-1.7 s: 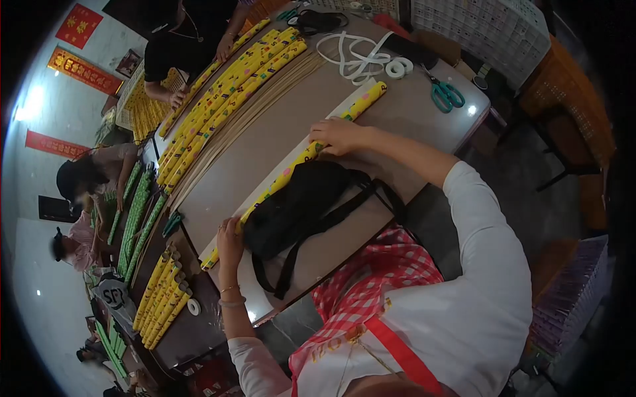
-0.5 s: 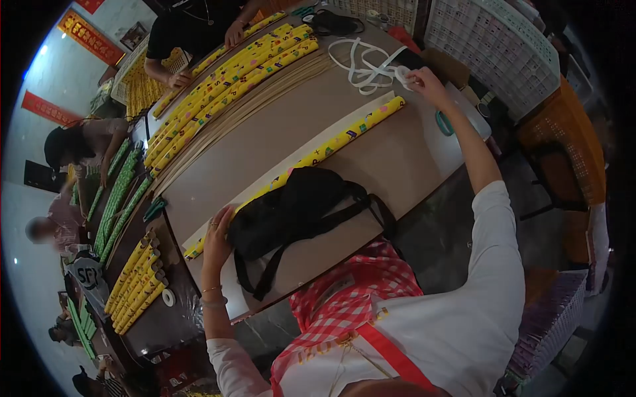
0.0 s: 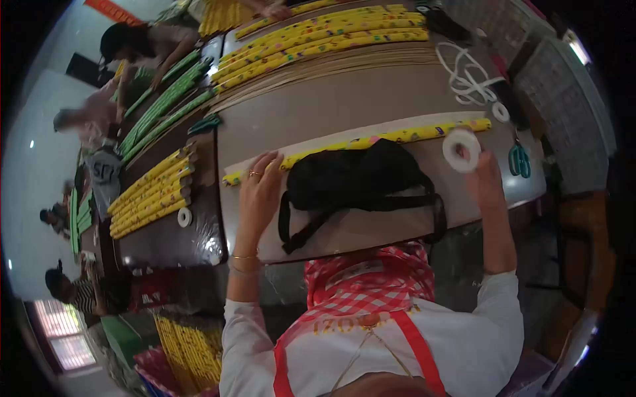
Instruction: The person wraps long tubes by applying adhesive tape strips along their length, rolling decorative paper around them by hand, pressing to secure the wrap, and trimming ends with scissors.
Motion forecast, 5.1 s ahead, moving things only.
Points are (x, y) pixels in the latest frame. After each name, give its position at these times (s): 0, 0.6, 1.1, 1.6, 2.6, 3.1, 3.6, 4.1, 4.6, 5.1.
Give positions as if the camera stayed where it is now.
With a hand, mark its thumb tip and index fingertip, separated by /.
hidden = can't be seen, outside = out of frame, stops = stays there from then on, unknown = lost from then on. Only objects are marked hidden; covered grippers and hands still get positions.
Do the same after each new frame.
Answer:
white tape roll: (461, 150) (335, 201) (343, 229) (337, 252) (348, 244) (330, 242) (339, 239) stops
left hand: (281, 176)/(285, 158) (330, 222)/(322, 205) (324, 249)/(317, 244) (318, 254)/(318, 252) (322, 242)/(318, 238) (313, 244)/(312, 240) (318, 246)/(316, 241) stops
right hand: (480, 155)/(459, 145) (339, 224)/(348, 203) (335, 250)/(354, 230) (349, 261)/(345, 263) (354, 257)/(354, 254) (343, 244)/(345, 247) (344, 241)/(344, 237) stops

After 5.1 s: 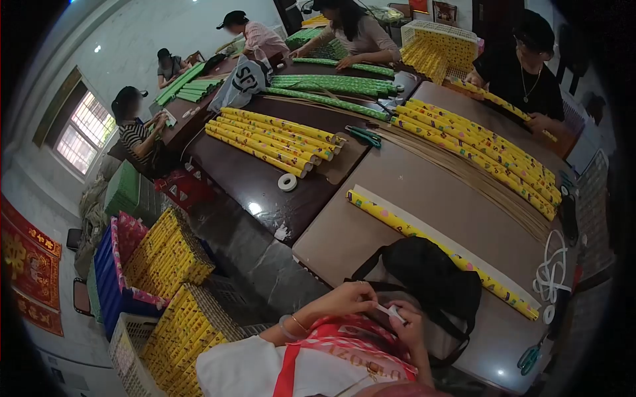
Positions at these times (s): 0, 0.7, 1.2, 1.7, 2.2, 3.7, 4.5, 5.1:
left hand: (375, 307)/(374, 301) (372, 307)/(371, 303) (368, 303)/(368, 302) (356, 301)/(356, 301) (356, 298)/(355, 299) (356, 295)/(356, 295) (356, 294)/(357, 294) (352, 298)/(353, 298)

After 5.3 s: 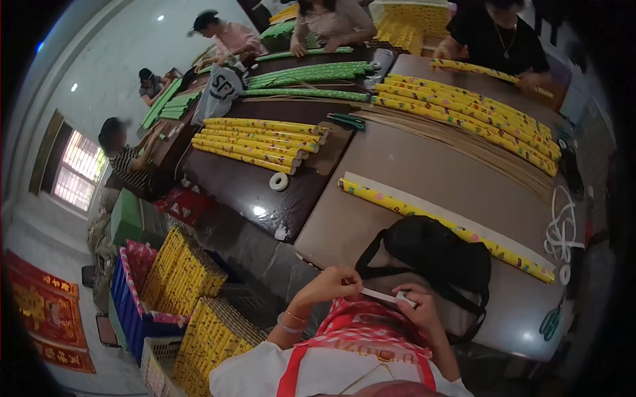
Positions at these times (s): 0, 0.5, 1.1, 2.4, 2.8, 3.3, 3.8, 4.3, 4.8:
white tape roll: (405, 300) (415, 306) (420, 304) (421, 322) (575, 319) hidden hidden hidden hidden
left hand: (357, 290)/(358, 289) (364, 286)/(364, 286) (369, 287)/(368, 288) (375, 277)/(375, 276) (316, 347)/(270, 285) outside outside/(135, 396) outside/(208, 396) outside
right hand: (399, 302)/(401, 300) (405, 310)/(409, 311) (410, 306)/(413, 305) (434, 334)/(423, 336) unknown

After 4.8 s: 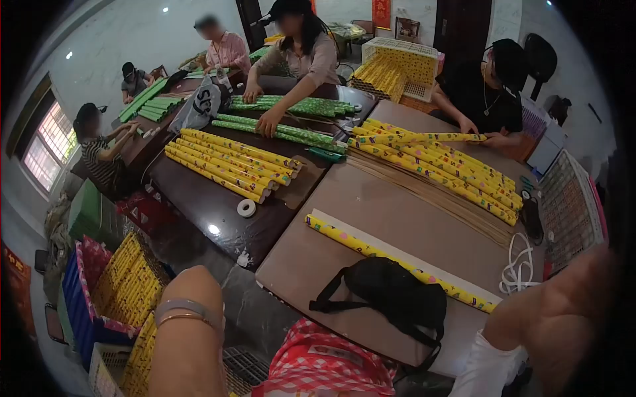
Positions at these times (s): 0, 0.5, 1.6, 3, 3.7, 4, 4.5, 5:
white tape roll: hidden hidden hidden (403, 322) (412, 337) (400, 303) (371, 229) (366, 232)
left hand: outside outside (387, 361)/(392, 354) (389, 293)/(398, 294) (364, 316)/(364, 309) (329, 267)/(326, 263) (318, 206)/(315, 206) (316, 210)/(312, 210)

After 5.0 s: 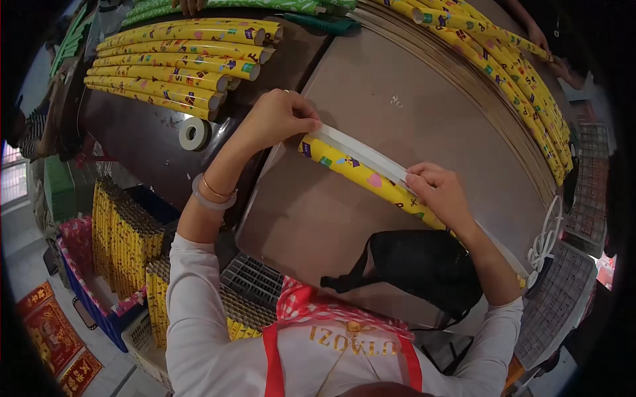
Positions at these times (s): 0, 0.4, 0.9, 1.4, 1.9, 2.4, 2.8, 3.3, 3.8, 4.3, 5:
white tape roll: (412, 179) (412, 179) (410, 177) (411, 175) (448, 198) (454, 206) (445, 200) (441, 197) (441, 196) (440, 193) (435, 191)
left hand: (317, 125)/(310, 121) (315, 124)/(310, 119) (316, 125)/(313, 121) (316, 125)/(310, 121) (318, 125)/(309, 120) (317, 125)/(310, 119) (318, 124)/(311, 120) (316, 123)/(310, 119) (314, 123)/(295, 111) (305, 107)/(308, 94) (335, 134)/(331, 114)
right hand: (410, 178)/(409, 183) (410, 176)/(408, 181) (409, 175)/(408, 183) (409, 172)/(409, 180) (446, 191)/(442, 201) (444, 199)/(452, 207) (442, 194)/(451, 206) (438, 193)/(448, 204) (438, 192)/(448, 203) (437, 191)/(448, 198) (440, 192)/(442, 193)

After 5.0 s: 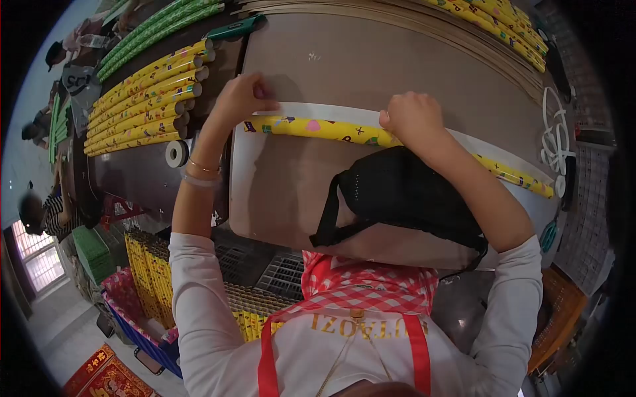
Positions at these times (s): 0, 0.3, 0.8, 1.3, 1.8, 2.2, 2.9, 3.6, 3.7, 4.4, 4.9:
white tape roll: (388, 116) (385, 116) (381, 116) (440, 124) (517, 153) (514, 159) (507, 157) (504, 156) stops
left hand: (275, 107)/(265, 93) (280, 97)/(275, 86) (359, 109)/(353, 97) (359, 109)/(350, 99) (356, 112)/(350, 96) (353, 112)/(353, 97) (348, 113)/(350, 98) (352, 114)/(352, 100) (352, 112)/(353, 99) (451, 119)/(464, 126) (455, 128)/(469, 140)
right hand: (393, 115)/(398, 116) (389, 114)/(397, 114) (378, 115)/(396, 117) (434, 136)/(448, 130) (513, 151)/(511, 155) (504, 155)/(509, 158) (499, 152)/(507, 156) (498, 152)/(508, 159) (498, 152)/(508, 159) (496, 152)/(505, 154) (498, 152)/(504, 153)

